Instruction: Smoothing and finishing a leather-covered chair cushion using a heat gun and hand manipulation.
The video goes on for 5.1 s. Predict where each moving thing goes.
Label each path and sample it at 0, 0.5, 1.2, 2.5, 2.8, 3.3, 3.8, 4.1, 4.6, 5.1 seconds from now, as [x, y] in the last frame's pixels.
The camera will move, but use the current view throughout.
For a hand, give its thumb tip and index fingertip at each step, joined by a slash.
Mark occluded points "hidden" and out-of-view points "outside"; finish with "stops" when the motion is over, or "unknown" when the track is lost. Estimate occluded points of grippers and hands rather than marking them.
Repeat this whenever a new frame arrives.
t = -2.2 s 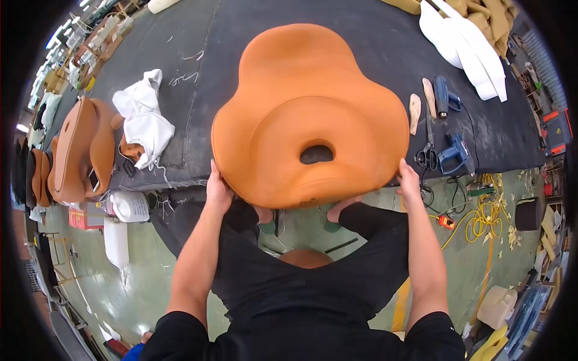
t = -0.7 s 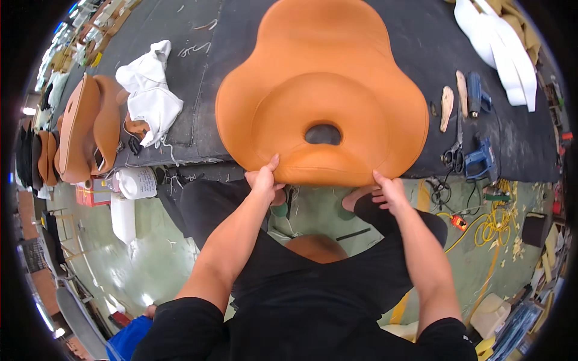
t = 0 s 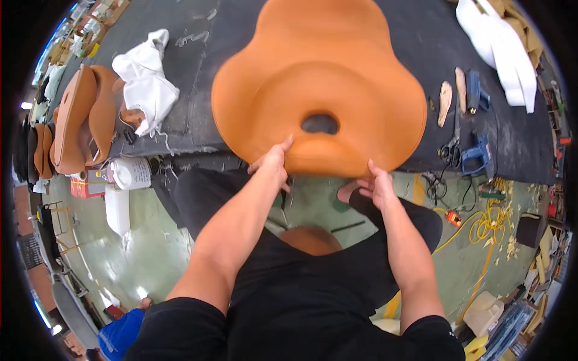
left hand: [289, 141]/[270, 164] [288, 136]/[278, 150] [283, 137]/[267, 148] [266, 144]/[265, 149] [263, 143]/[264, 148] [257, 142]/[262, 152] [262, 140]/[267, 149] [264, 142]/[268, 149] [266, 143]/[270, 148] [268, 146]/[266, 150]
right hand: [370, 160]/[365, 166] [369, 162]/[365, 168] [366, 160]/[364, 166] [366, 151]/[370, 158] [365, 152]/[372, 156] [364, 154]/[368, 160] [367, 155]/[369, 161] [371, 156]/[378, 162] [390, 149]/[407, 152] [398, 132]/[420, 124]

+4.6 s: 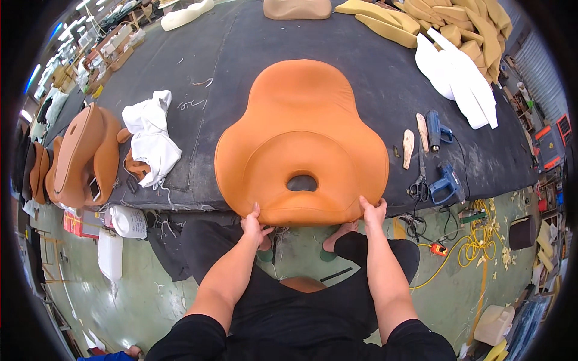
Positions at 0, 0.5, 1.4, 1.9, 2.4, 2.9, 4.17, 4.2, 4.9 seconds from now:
orange leather seat cushion: [302, 149] [302, 148] [276, 158] [289, 157] [260, 160] [242, 188] [311, 190] [312, 190] [342, 183]
left hand: [255, 203]/[258, 208] [257, 205]/[255, 210] [222, 203]/[212, 208] [221, 206]/[239, 207] [184, 203]/[192, 197] [159, 233]/[153, 229] [353, 177]/[328, 150] [355, 181]/[330, 151] [354, 235]/[373, 184]
right hand: [362, 197]/[379, 197] [366, 181]/[385, 170] [358, 194]/[355, 193] [358, 174]/[343, 176] [326, 181]/[303, 177] [298, 225]/[277, 235] [380, 185]/[376, 169] [378, 182]/[372, 165] [389, 198]/[388, 175]

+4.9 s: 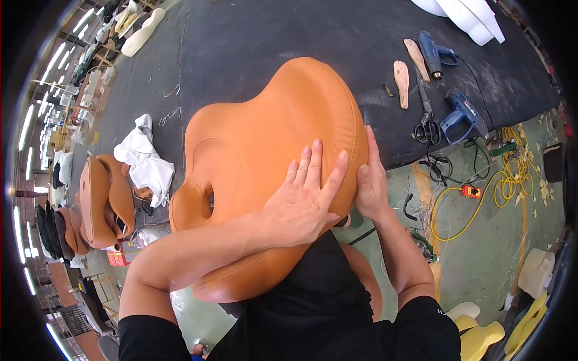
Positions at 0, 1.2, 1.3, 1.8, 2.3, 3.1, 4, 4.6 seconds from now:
orange leather seat cushion: [269, 176] [270, 183] [252, 186] [253, 191] [258, 187] [262, 185] [237, 200] [244, 193]
left hand: [335, 215]/[338, 152] [328, 192]/[343, 137] [321, 189]/[342, 139] [350, 311]/[392, 273] [337, 206]/[319, 131] [328, 205]/[341, 151] [321, 216]/[338, 178] [220, 297]/[205, 239]
right hand: [365, 164]/[369, 129] [363, 163]/[371, 138] [344, 185]/[342, 180] [371, 179]/[376, 171] [377, 172]/[383, 156] [399, 147]/[409, 114] [343, 197]/[346, 191] [272, 268]/[308, 216]

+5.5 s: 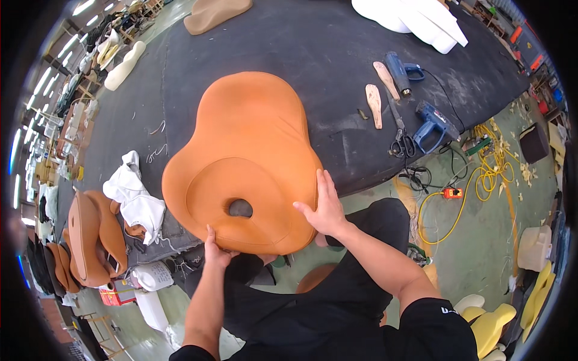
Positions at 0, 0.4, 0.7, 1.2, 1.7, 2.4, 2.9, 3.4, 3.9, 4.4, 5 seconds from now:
orange leather seat cushion: [246, 166] [263, 175] [259, 178] [270, 177] [273, 170] [271, 171] [275, 174] [276, 182] [280, 160] stops
blue heat gun with loop handle: [434, 125] [434, 125] [436, 120] [436, 121] [488, 113] [516, 144] [377, 194] [362, 165] [362, 164] [340, 175] [264, 206]
left hand: [209, 225]/[225, 226] [230, 245]/[244, 243] [223, 245]/[236, 243] [246, 250]/[258, 249] [259, 237]/[275, 242] [232, 242]/[211, 242] [238, 227]/[207, 218] [248, 237]/[213, 229] [231, 196]/[201, 190] [279, 226]/[271, 232] [284, 220]/[269, 239]
right hand: [298, 205]/[323, 171] [332, 203]/[340, 177] [413, 136]/[420, 137] [424, 131]/[429, 137] [492, 130]/[484, 129] [474, 237]/[481, 135] [384, 253]/[375, 184] [377, 197]/[379, 170] [368, 197]/[375, 167] [355, 203]/[361, 181] [303, 218]/[305, 202]

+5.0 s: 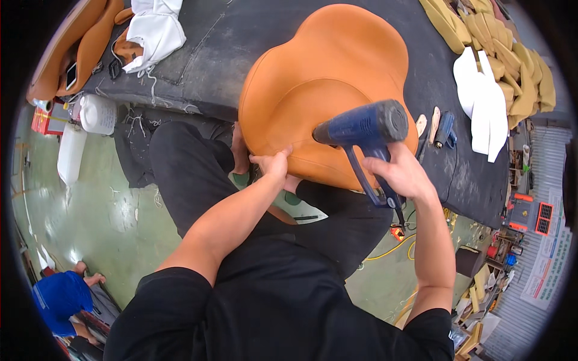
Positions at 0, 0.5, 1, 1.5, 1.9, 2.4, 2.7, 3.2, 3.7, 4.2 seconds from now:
orange leather seat cushion: [330, 101] [327, 99] [327, 99] [327, 99] [327, 99] [327, 99] [327, 99] [327, 98] [357, 94] [362, 98]
blue heat gun with loop handle: [363, 131] [337, 109] [335, 106] [325, 107] [325, 108] [394, 115] [405, 129] [394, 142] [425, 167] [346, 203]
left hand: [288, 148]/[255, 154] [284, 168]/[267, 171] [286, 172]/[284, 167] [272, 164]/[273, 162] [289, 173]/[286, 160] [308, 184]/[306, 141] [293, 180]/[302, 139] [270, 159]/[254, 157] [325, 157]/[322, 167] [297, 180]/[294, 182]
right hand: [366, 165]/[367, 153] [341, 127]/[346, 128] [337, 117]/[344, 120] [329, 117]/[334, 120] [329, 119]/[334, 122] [401, 128]/[404, 133] [411, 146]/[410, 150] [400, 162]/[398, 158] [414, 194]/[417, 183] [349, 231]/[365, 203]

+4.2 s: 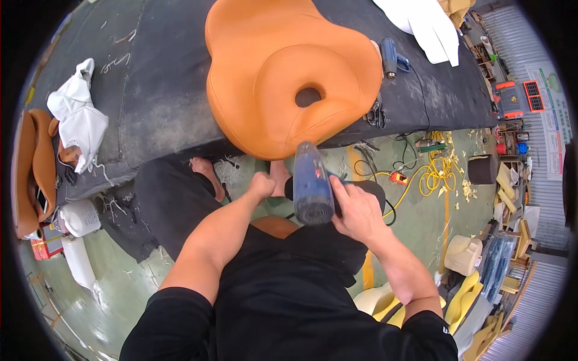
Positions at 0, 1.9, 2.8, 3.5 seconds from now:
blue heat gun with loop handle: [312, 185] [416, 175] [370, 182] [303, 172]
left hand: [271, 182]/[270, 184] [278, 197]/[289, 186] [254, 214]/[257, 205] [266, 201]/[278, 189]
right hand: [331, 211]/[332, 176] [410, 197]/[415, 192] [371, 210]/[377, 188] [318, 202]/[325, 169]

